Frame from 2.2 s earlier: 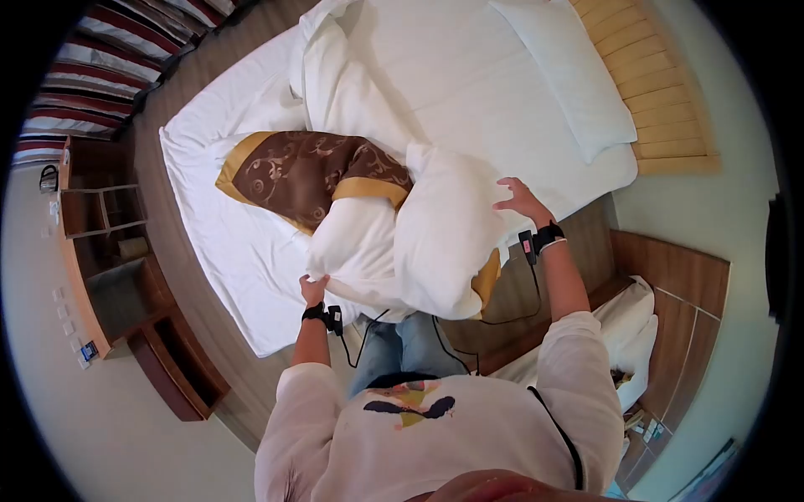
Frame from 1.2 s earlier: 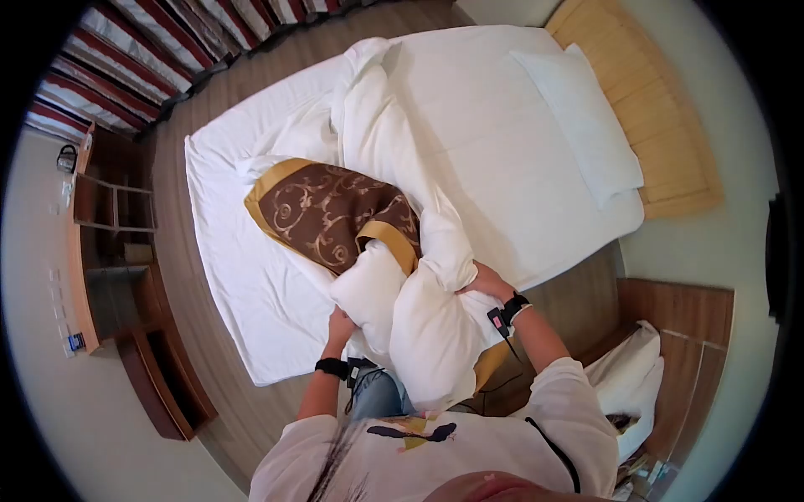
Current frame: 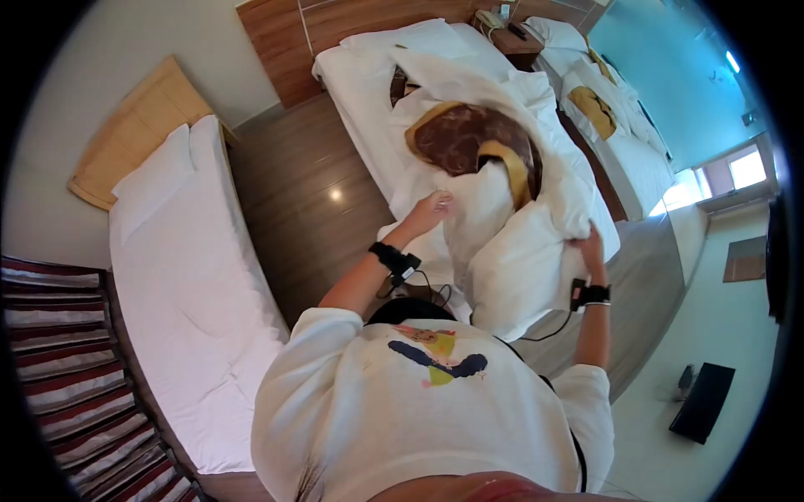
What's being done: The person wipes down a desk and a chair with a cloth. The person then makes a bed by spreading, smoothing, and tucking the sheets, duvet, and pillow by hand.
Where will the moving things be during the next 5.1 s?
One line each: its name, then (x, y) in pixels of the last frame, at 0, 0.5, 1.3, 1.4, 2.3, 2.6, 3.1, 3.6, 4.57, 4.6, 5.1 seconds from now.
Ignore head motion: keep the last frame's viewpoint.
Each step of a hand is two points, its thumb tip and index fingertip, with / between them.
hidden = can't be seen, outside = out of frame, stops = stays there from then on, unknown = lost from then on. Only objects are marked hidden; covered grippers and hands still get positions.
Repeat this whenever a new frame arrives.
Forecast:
white duvet: (502, 201) (515, 168) stops
brown and gold patterned bed runner: (475, 144) (520, 126) stops
white bed sheet: (195, 307) (195, 307) (195, 307) (195, 307) (288, 305) (289, 307) (250, 282) stops
left hand: (449, 206)/(452, 195) (279, 276)/(281, 271) (411, 379)/(410, 375) (408, 376)/(409, 372) (368, 382)/(372, 390) (374, 395)/(380, 399) (388, 406)/(392, 403) (385, 448)/(386, 442) outside outside (206, 466)/(212, 470)
right hand: (570, 235)/(581, 217) (511, 176)/(508, 173) (343, 242)/(344, 245) (342, 254)/(344, 258) (388, 330)/(392, 328) (402, 337)/(406, 333) (423, 315)/(425, 315) (435, 272)/(439, 276) (364, 366)/(366, 368) (362, 364)/(364, 367) (286, 401)/(289, 403)

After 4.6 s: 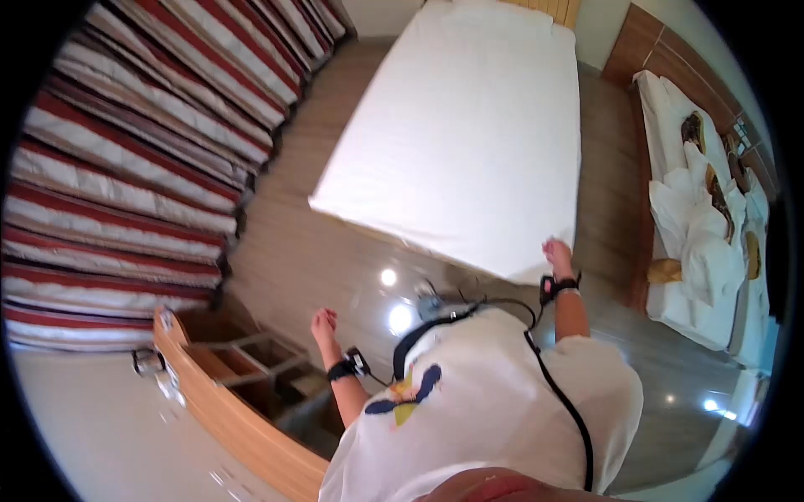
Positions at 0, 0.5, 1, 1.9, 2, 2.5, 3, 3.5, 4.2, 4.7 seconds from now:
white bed sheet: (467, 141) (467, 141) (467, 141) (467, 141) (467, 141) (467, 141) (467, 141) (467, 141) (467, 141) (451, 124)
left hand: (321, 311)/(327, 314) (284, 218)/(285, 226) (318, 191)/(314, 193) (300, 200)/(300, 204) (290, 183)/(291, 186) (258, 114)/(262, 116) (272, 78)/(274, 80) (337, 31)/(338, 32) (399, 44)/(401, 46) (405, 54)/(401, 57)
right hand: (550, 235)/(547, 240) (460, 212)/(457, 217) (378, 242)/(374, 248) (349, 237)/(349, 242) (346, 246)/(348, 246) (330, 206)/(331, 206) (318, 151)/(320, 151) (359, 121)/(360, 122) (356, 111)/(356, 111) (369, 112)/(365, 111)

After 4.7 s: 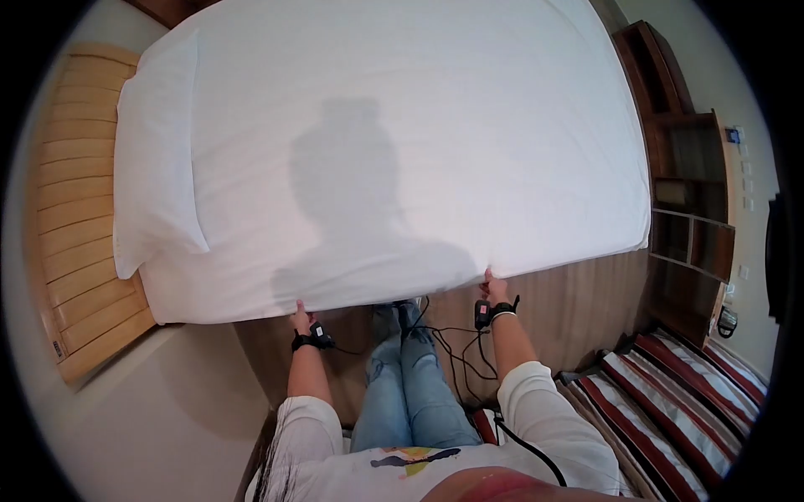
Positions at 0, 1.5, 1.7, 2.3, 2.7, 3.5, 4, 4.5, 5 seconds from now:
white bed sheet: (396, 157) (445, 93) stops
left hand: (297, 296)/(306, 301) (524, 308)/(532, 295) (642, 284)/(639, 282) (684, 184)/(680, 185) (720, 161)/(718, 165) (702, 110)/(701, 110) (662, 13)/(660, 14) outside unknown
right hand: (486, 267)/(484, 275) (631, 394)/(629, 386) (628, 406)/(627, 401) (698, 352)/(697, 348) (720, 338)/(718, 332) (743, 225)/(740, 224) unknown

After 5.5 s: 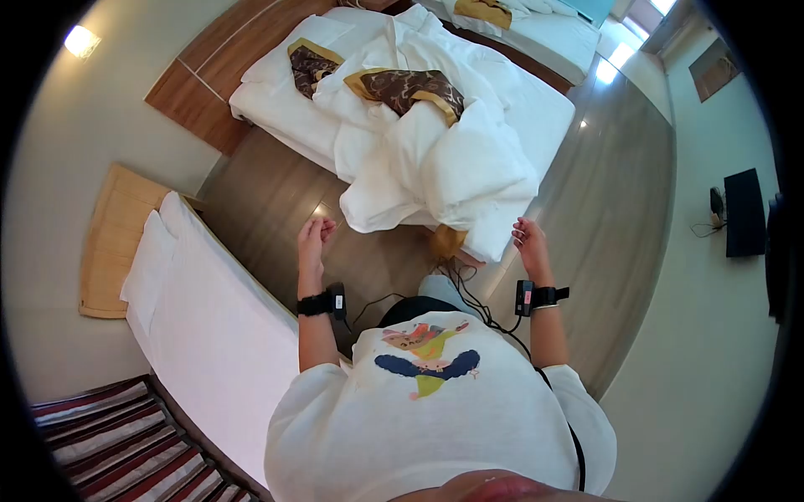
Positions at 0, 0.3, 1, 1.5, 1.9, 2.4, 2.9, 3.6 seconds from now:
white duvet: (427, 144) (427, 144) (429, 122) (410, 114) (422, 116) stops
brown and gold patterned bed runner: (408, 90) (408, 90) (408, 90) (401, 105) (395, 95) (383, 141) (437, 68) (573, 43)
left hand: (319, 216)/(327, 217) (374, 148)/(368, 151) (421, 151)/(416, 153) (422, 186)/(418, 182) (370, 201)/(347, 194) (386, 159)/(340, 138) (467, 54)/(418, 26) (343, 195)/(343, 198)
right hand: (528, 219)/(519, 218) (506, 156)/(513, 159) (476, 137)/(494, 128) (432, 128)/(434, 128) (414, 117)/(422, 116) (446, 121)/(440, 125) (501, 66)/(506, 7) (623, 16)/(623, 12)

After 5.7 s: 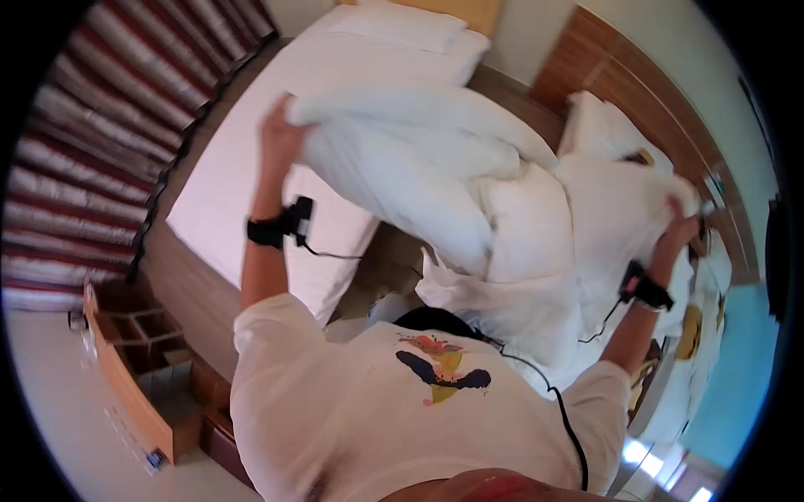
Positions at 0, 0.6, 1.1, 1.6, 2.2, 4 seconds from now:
white duvet: (502, 207) (286, 140) (287, 162) (287, 162) (287, 162) (278, 184)
left hand: (315, 118)/(293, 93) (225, 268)/(228, 265) (222, 301)/(226, 296) (232, 421)/(230, 411) (209, 419)/(208, 412) (280, 248)/(277, 248)
right hand: (672, 198)/(677, 198) (397, 42)/(388, 46) (373, 157)/(375, 162) (371, 248)/(359, 258) (325, 262)/(317, 262) (271, 226)/(287, 216)

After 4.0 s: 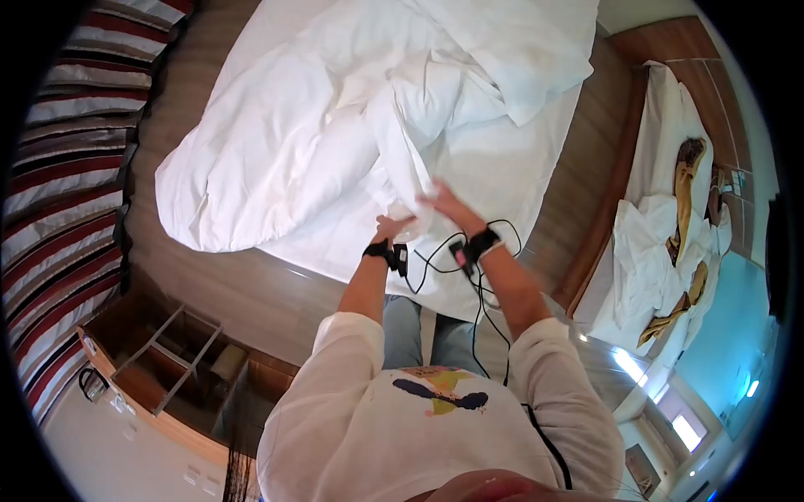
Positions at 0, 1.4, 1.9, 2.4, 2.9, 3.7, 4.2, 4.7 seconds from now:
white duvet: (364, 113) (418, 199) (509, 282) (406, 114) stops
left hand: (403, 215)/(388, 212) (461, 398)/(451, 391) (507, 433)/(500, 423) (432, 467)/(434, 462) (376, 497)/(376, 493) (224, 470)/(225, 465) (137, 388)/(138, 383) (70, 230)/(74, 227)
right hand: (422, 197)/(430, 174) (460, 338)/(450, 330) (578, 376)/(577, 355) (582, 364)/(577, 361) (530, 404)/(524, 402) (363, 373)/(356, 366) (241, 302)/(237, 294) (282, 258)/(282, 255)

